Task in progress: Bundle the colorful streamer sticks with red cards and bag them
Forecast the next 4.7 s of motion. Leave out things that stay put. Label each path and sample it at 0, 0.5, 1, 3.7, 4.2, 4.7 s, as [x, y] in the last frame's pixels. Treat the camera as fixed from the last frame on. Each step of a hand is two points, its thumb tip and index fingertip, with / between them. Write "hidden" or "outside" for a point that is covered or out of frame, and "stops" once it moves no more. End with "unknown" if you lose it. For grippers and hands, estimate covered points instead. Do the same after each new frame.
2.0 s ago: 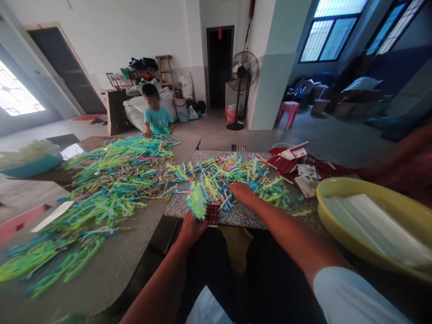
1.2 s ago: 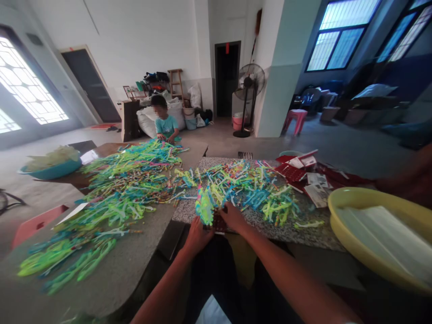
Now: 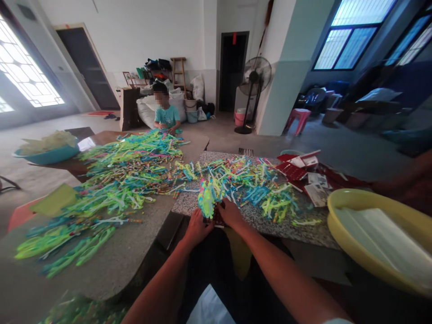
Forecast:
blue and white streamer stick: hidden hidden hidden [271, 199] [265, 205] [230, 199]
right hand: [219, 205]/[220, 205] [217, 208]/[218, 206] [245, 198]/[244, 200] [272, 227]/[271, 228] [270, 228]/[268, 230] [228, 209]/[231, 216]

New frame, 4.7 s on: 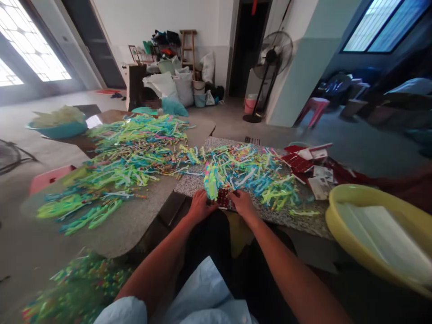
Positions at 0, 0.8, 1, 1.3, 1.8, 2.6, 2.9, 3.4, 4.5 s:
right hand: [228, 193]/[230, 199] [221, 194]/[221, 194] [221, 194]/[222, 192] [222, 191]/[222, 194] [221, 192]/[221, 193] [220, 194]/[220, 193] [219, 194]/[219, 193] [218, 193]/[219, 192] [221, 191]/[222, 191]

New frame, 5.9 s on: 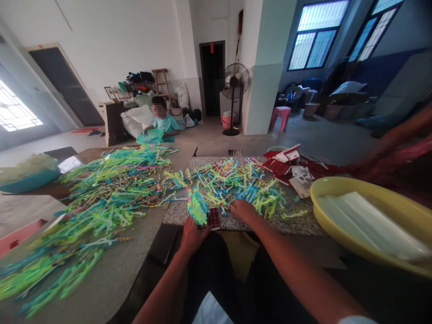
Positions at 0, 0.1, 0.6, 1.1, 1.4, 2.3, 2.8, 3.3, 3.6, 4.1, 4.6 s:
yellow-green streamer stick: hidden [218, 198] [218, 195] [224, 199] [211, 203] hidden hidden hidden hidden hidden hidden
right hand: [231, 207]/[235, 208] [230, 207]/[233, 207] [229, 205]/[231, 210] [212, 215]/[212, 221] [209, 215]/[210, 214] [209, 217]/[210, 214] [210, 215]/[210, 214] [209, 215]/[210, 216] [211, 215]/[211, 216] [228, 207]/[229, 205] [222, 205]/[224, 209]

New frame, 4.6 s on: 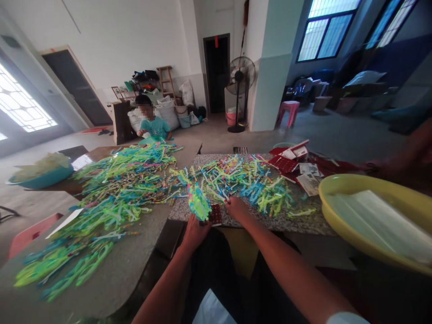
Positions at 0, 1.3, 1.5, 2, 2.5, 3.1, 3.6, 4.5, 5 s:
blue streamer stick: hidden hidden hidden hidden hidden hidden [251, 197] [219, 203] [214, 203]
right hand: [226, 202]/[228, 206] [222, 203]/[225, 206] [234, 189]/[234, 189] [238, 190]/[237, 190] [237, 206]/[237, 207] [236, 205]/[246, 206] [247, 207]/[250, 215] [225, 215]/[222, 208] [221, 219]/[224, 221]

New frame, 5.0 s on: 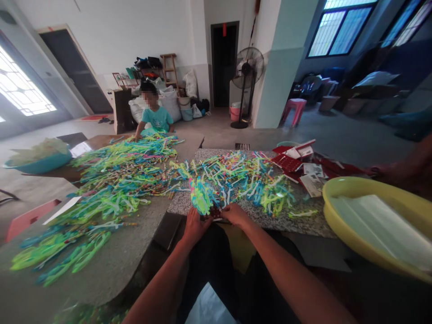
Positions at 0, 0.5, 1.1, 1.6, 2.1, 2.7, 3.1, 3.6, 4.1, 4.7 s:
right hand: [221, 215]/[223, 218] [213, 212]/[213, 214] [212, 214]/[211, 209] [214, 209]/[215, 211] [213, 213]/[212, 210] [210, 210]/[212, 206] [213, 209]/[214, 212] [215, 210]/[216, 215] [211, 207]/[215, 207] [214, 213]/[214, 208]

